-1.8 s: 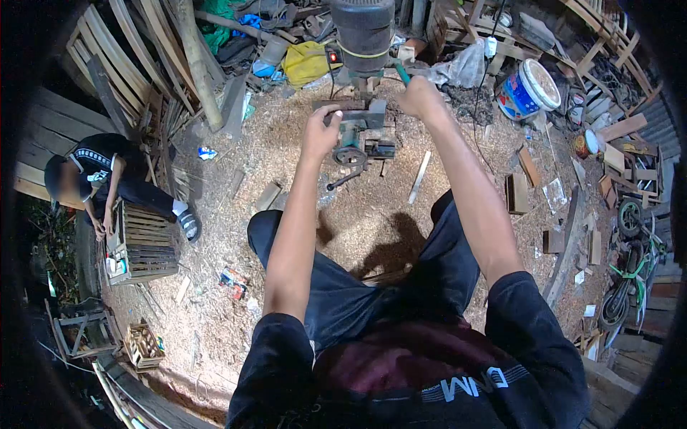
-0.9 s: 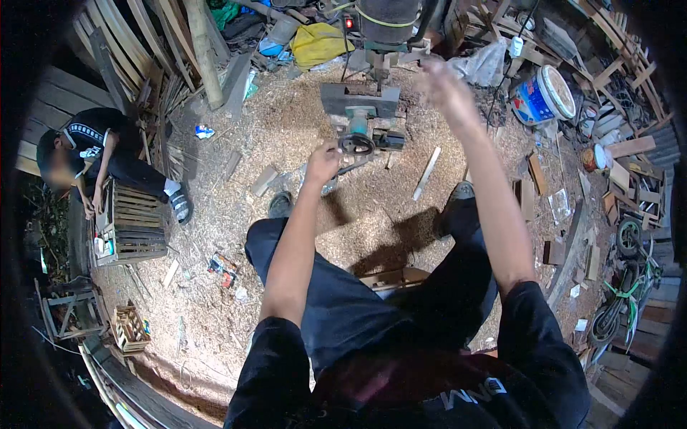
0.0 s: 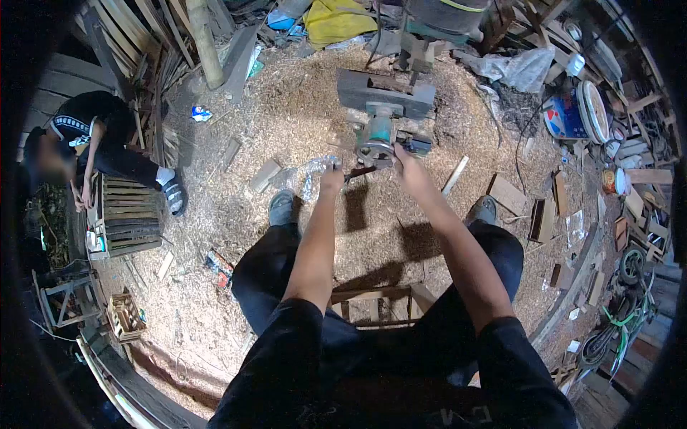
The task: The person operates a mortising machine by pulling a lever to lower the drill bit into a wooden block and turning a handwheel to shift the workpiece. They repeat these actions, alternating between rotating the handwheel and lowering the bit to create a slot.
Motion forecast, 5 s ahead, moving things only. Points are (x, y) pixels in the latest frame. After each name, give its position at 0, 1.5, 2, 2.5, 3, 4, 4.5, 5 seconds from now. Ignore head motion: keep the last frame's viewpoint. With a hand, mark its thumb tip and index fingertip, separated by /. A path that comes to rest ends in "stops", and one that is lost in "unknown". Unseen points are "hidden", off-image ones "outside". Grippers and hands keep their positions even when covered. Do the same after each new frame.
round metal handwheel: (377, 153) (402, 164) (402, 164) (402, 164) (402, 164) (413, 149) stops
crank handle with black ball knob: (355, 173) (392, 184) (394, 189) (394, 189) (394, 189) hidden hidden hidden
small wooden block: (390, 84) (390, 84) (407, 90) stops
grey metal sliding vise table: (385, 100) (401, 104) stops
left hand: (340, 161)/(332, 164) (379, 170)/(367, 149) (383, 125)/(377, 88) (385, 69)/(377, 29) (389, 47)/outside (411, 143)/(391, 125) (410, 137)/(395, 122) (409, 136)/(395, 120)
right hand: (394, 160)/(396, 144) (431, 186)/(430, 177) (439, 138)/(448, 111) (442, 84)/(453, 55) (443, 83)/(463, 48) (426, 144)/(422, 153) (429, 152)/(423, 163) (447, 152)/(434, 157)

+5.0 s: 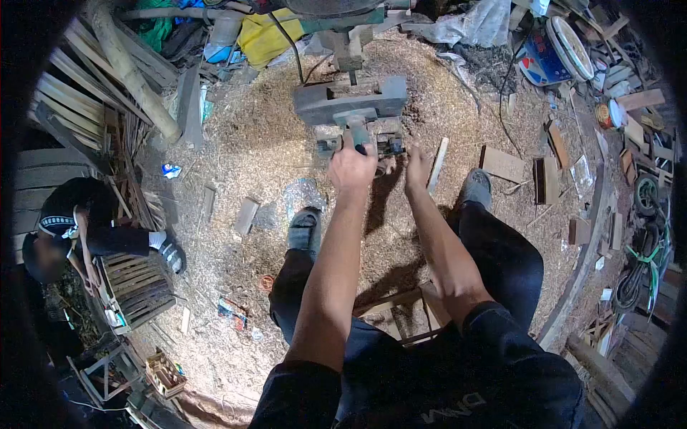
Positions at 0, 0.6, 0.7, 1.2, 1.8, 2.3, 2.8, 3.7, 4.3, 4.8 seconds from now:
left hand: (365, 146)/(346, 131) (366, 145)/(351, 131) (366, 145)/(350, 131) (365, 146)/(347, 132) (366, 147)/(349, 132) (362, 153)/(339, 142) (362, 152)/(340, 148) stops
right hand: (420, 144)/(408, 151) (385, 152)/(392, 158) (389, 147)/(402, 151) (397, 146)/(396, 151) (401, 144)/(393, 157) (406, 145)/(394, 149) (400, 146)/(406, 153) (397, 144)/(392, 149) (396, 145)/(394, 147) (401, 142)/(389, 152)

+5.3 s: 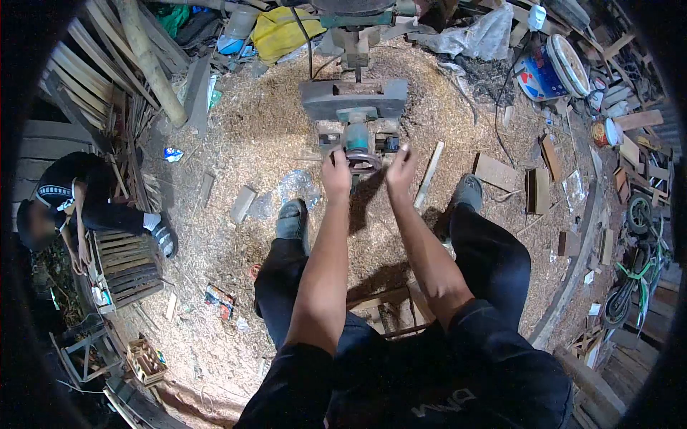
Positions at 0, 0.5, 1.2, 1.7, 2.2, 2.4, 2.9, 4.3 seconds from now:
dark cylindrical motor head with drill bit: (354, 8) (354, 8) (354, 8) outside outside outside outside outside
right hand: (402, 148)/(407, 144) (376, 148)/(371, 156) unknown

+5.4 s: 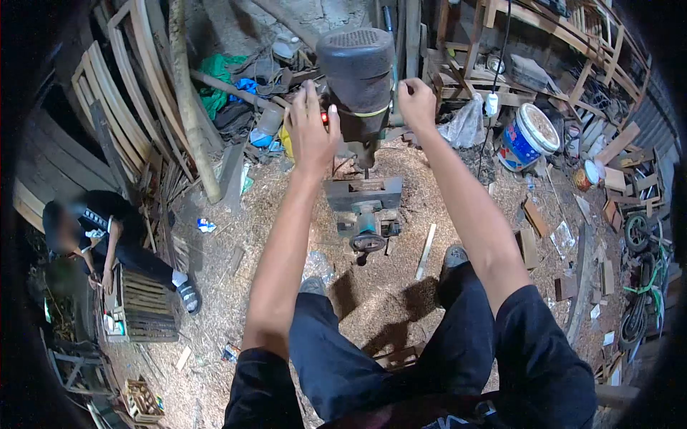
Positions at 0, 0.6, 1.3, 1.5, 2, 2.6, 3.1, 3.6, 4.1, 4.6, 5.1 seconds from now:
long green feed lever with black grip: (392, 54) (393, 28) (402, 47) (403, 57) (413, 106) (414, 140) (409, 157) (411, 158) (418, 139) (398, 91) (398, 91)
dark cylindrical motor head with drill bit: (357, 84) (357, 84) (361, 86) (361, 90) (361, 95) (360, 106) (362, 114) (362, 108) (362, 111) (362, 94) (362, 94)
left hand: (335, 108)/(311, 82) (372, 65)/(347, 39) (370, 74)/(344, 49) (374, 78)/(347, 53) (369, 124)/(355, 92) (355, 197)/(356, 186) (349, 218)/(349, 206) (352, 223)/(352, 212) (361, 248)/(356, 237) (358, 246)/(350, 242) (351, 261)/(347, 262)
right hand: (401, 81)/(405, 84) (387, 25)/(382, 44) outside/(388, 15) outside/(394, 12) (425, 54)/(414, 86) (428, 128)/(422, 147) (427, 177)/(424, 189) (428, 180)/(422, 191) (429, 142)/(425, 126) (396, 176)/(395, 174) (376, 250)/(374, 230)

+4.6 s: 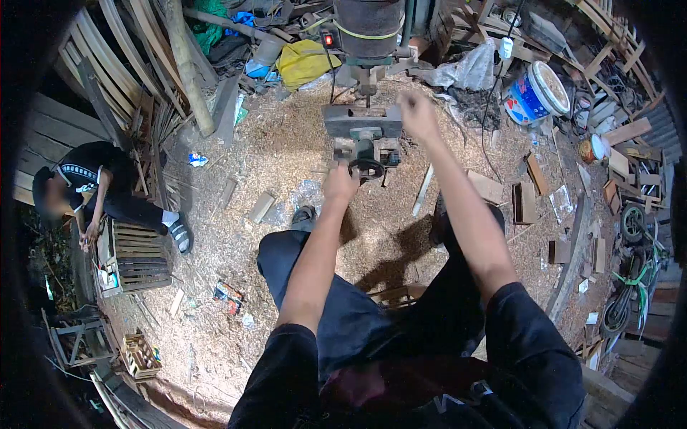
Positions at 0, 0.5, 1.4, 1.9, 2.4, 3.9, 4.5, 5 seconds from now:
long green feed lever with black grip: (410, 16) (410, 16) (410, 16) outside outside (418, 84) (429, 14) (411, 13)
left hand: (356, 171)/(347, 168) (347, 189)/(343, 190) (366, 8)/outside outside (382, 16)/outside (359, 129)/(349, 106) (339, 145)/(331, 128) (344, 191)/(341, 187)
right hand: (401, 97)/(401, 96) (375, 177)/(373, 157) (425, 2)/(427, 5) outside outside (415, 104)/(427, 102) (436, 6)/outside (377, 174)/(385, 164)

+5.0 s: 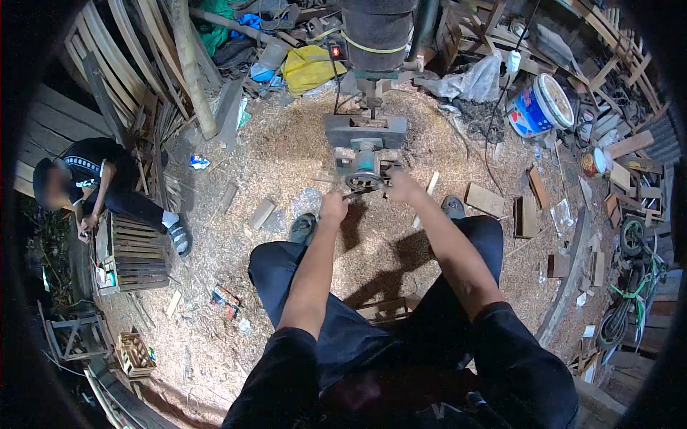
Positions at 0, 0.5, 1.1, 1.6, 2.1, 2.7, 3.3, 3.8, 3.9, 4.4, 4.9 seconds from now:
long green feed lever with black grip: (420, 27) (420, 27) (420, 27) (430, 5) (440, 62) (430, 64) (422, 93) (420, 21) stops
left hand: (345, 202)/(342, 198) (343, 202)/(340, 201) (346, 95)/(332, 76) (383, 16)/outside (381, 104)/(368, 70) (349, 135)/(342, 115) (348, 165)/(341, 150) (338, 171)/(336, 159) (336, 174)/(336, 165) (338, 203)/(336, 199) (331, 207)/(331, 201)
right hand: (379, 186)/(387, 177) (373, 196)/(378, 171) (421, 43)/(438, 40) outside (463, 38)/(439, 52) (430, 65)/(437, 77) (415, 108)/(428, 110) (417, 73)/(418, 71) (400, 130)/(400, 130) (371, 188)/(378, 179) (369, 190)/(376, 176)

